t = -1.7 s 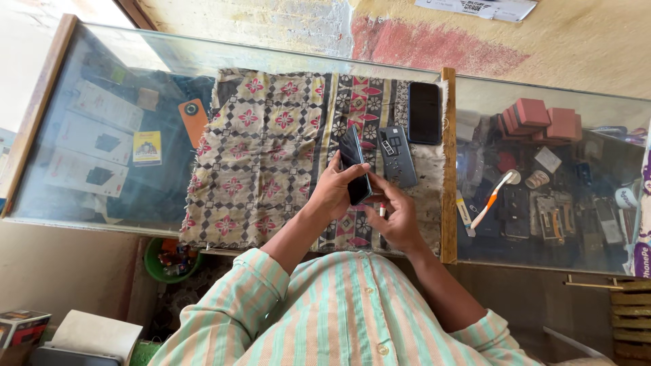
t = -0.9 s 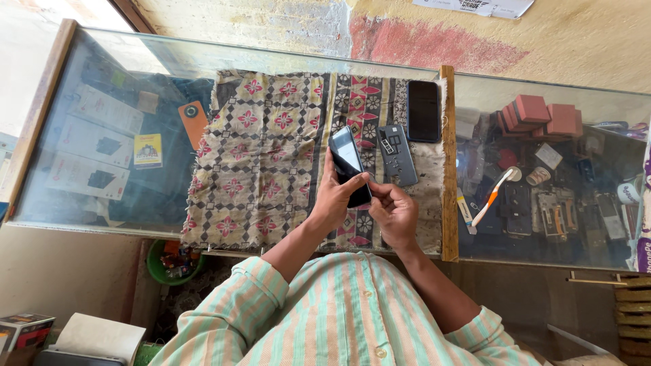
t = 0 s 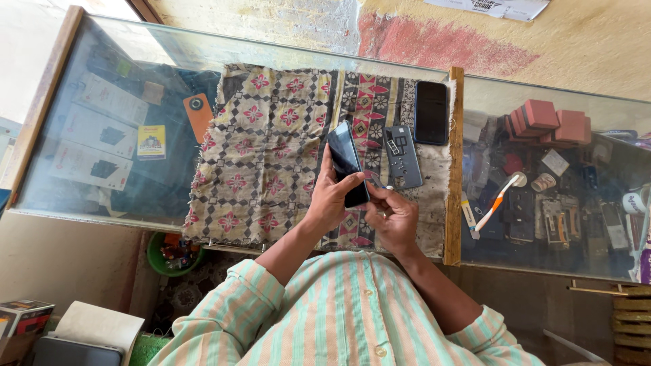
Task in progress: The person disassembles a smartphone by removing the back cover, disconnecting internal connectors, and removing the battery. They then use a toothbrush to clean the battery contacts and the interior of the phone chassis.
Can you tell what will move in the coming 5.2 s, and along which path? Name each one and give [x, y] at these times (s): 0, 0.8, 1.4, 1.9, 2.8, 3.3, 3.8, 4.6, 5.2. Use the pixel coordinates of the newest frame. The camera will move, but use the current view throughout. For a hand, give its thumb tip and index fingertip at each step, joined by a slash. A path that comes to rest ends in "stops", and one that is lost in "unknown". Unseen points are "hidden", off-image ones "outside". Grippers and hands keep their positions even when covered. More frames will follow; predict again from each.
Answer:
smartphone body with battery: [348, 165] [351, 180] [348, 180] [350, 183] [355, 190] stops
left hand: [359, 174]/[335, 138] [361, 202]/[333, 150] [351, 202]/[333, 152] [354, 203]/[334, 152] [365, 213]/[344, 158] stops
right hand: [369, 204]/[367, 187] [363, 192]/[359, 184] [363, 205]/[355, 186] [362, 204]/[357, 198] [374, 167]/[368, 151] stops

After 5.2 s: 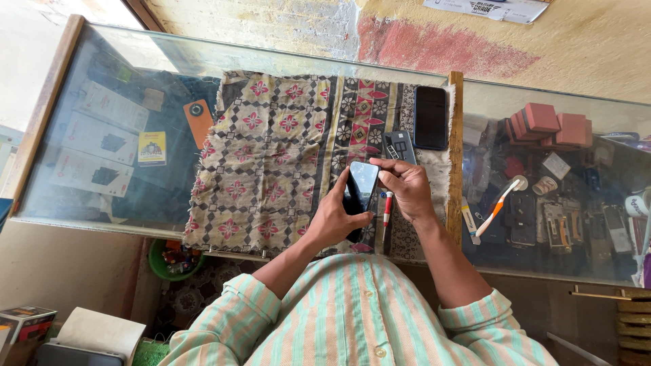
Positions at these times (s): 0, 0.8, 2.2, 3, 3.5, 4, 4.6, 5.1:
smartphone body with battery: [359, 196] [361, 205] [357, 193] [362, 194] [373, 202] [368, 204] [359, 200] [357, 199]
phone inner plastic frame: hidden [367, 198] [360, 185] [365, 187] hidden hidden hidden hidden
left hand: [371, 217]/[346, 166] [344, 190]/[383, 194] [336, 179]/[373, 181] [344, 186]/[367, 188] [367, 206]/[379, 187] [366, 223]/[375, 195] [353, 216]/[372, 207] [353, 221]/[361, 194]
right hand: [378, 169]/[372, 156] [391, 174]/[386, 167] [395, 175]/[391, 159] [396, 168]/[388, 174] [412, 154]/[396, 170] [399, 176]/[386, 181] [395, 204]/[391, 202] [388, 194]/[377, 186]

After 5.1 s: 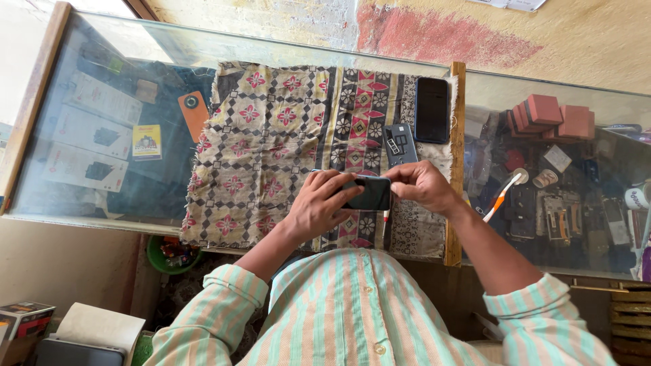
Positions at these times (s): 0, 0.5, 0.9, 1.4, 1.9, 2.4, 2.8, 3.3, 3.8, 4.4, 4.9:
smartphone body with battery: [356, 193] [350, 186] [350, 182] [335, 181] [334, 183] [355, 195] stops
phone inner plastic frame: hidden hidden hidden [355, 187] [367, 180] hidden hidden hidden hidden hidden hidden
left hand: [352, 216]/[361, 188] [350, 210]/[354, 175] [358, 207]/[353, 170] [341, 171]/[344, 153] [315, 170]/[345, 167] [331, 186]/[361, 186] [334, 185]/[364, 184] [337, 185]/[368, 189] [336, 183]/[365, 184] [346, 185]/[366, 185] [348, 187]/[369, 187]
right hand: [388, 188]/[376, 180] [383, 188]/[369, 166] [383, 185]/[372, 151] [383, 171]/[371, 148] [375, 143]/[363, 134] [366, 176]/[364, 161] [371, 173]/[366, 160] [368, 177]/[365, 164] [367, 169]/[375, 149] [364, 180]/[369, 179] [368, 183]/[376, 178]

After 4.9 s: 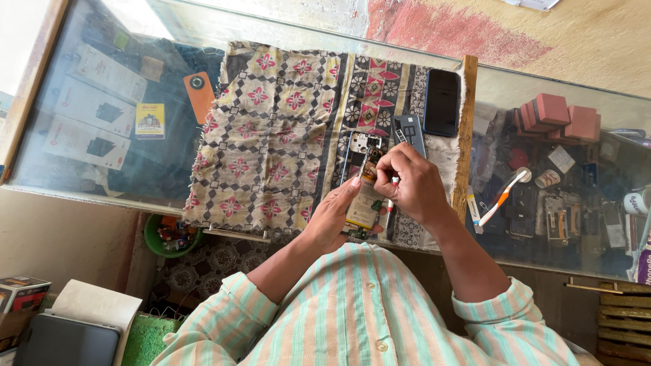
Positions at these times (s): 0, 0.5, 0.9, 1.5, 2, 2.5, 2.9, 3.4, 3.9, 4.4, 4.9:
smartphone body with battery: [364, 185] [365, 186] [363, 179] [359, 176] stops
tiny pale phone part: hidden [383, 174] [378, 181] [376, 182] stops
left hand: [356, 180]/[376, 181] [367, 189]/[361, 149] [374, 188]/[376, 186] [372, 185]/[370, 185] stops
right hand: [376, 177]/[384, 172] [389, 173]/[387, 178] [385, 181]/[385, 187] [381, 180]/[386, 183] [377, 183]/[381, 178] [375, 186]/[379, 182] [375, 189]/[377, 183] [376, 190]/[379, 185] [375, 184]/[382, 182] [378, 186]/[382, 188] [378, 185]/[382, 190]

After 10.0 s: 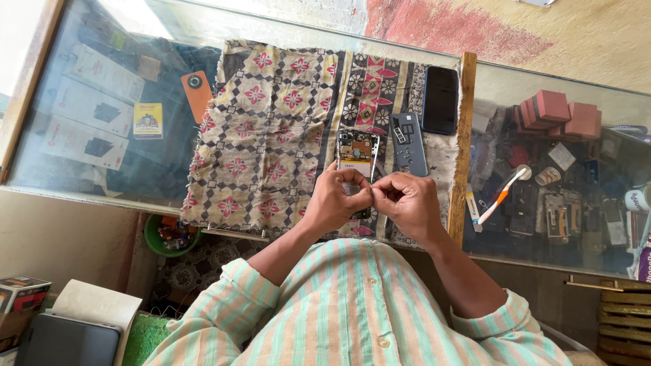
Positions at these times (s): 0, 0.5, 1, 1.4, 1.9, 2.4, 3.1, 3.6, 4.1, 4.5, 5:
smartphone body with battery: [355, 173] [353, 172] [354, 171] [354, 170] [359, 174] [348, 176] [359, 187] [362, 188] [364, 188] stops
red and white screwdriver: [389, 204] [389, 204] [389, 204] [389, 204] [389, 204] [389, 204] [396, 195] [414, 182] [400, 191] [408, 187] [388, 208]
left hand: [370, 194]/[362, 191] [370, 184]/[367, 187] [371, 188]/[367, 184] [370, 189]/[364, 186] [374, 188]/[368, 187] [348, 187]/[325, 139] [356, 190]/[358, 164] [356, 194]/[365, 164] [346, 183]/[372, 172] [338, 177]/[375, 173] [347, 176]/[377, 176]
right hand: [374, 191]/[375, 189] [378, 183]/[379, 186] [377, 186]/[379, 183] [373, 190]/[375, 186] [378, 188]/[379, 187] [445, 163]/[448, 169] [389, 196]/[400, 200] [399, 185]/[398, 180] [385, 188]/[379, 177] [379, 183]/[382, 169] [384, 197]/[367, 170]

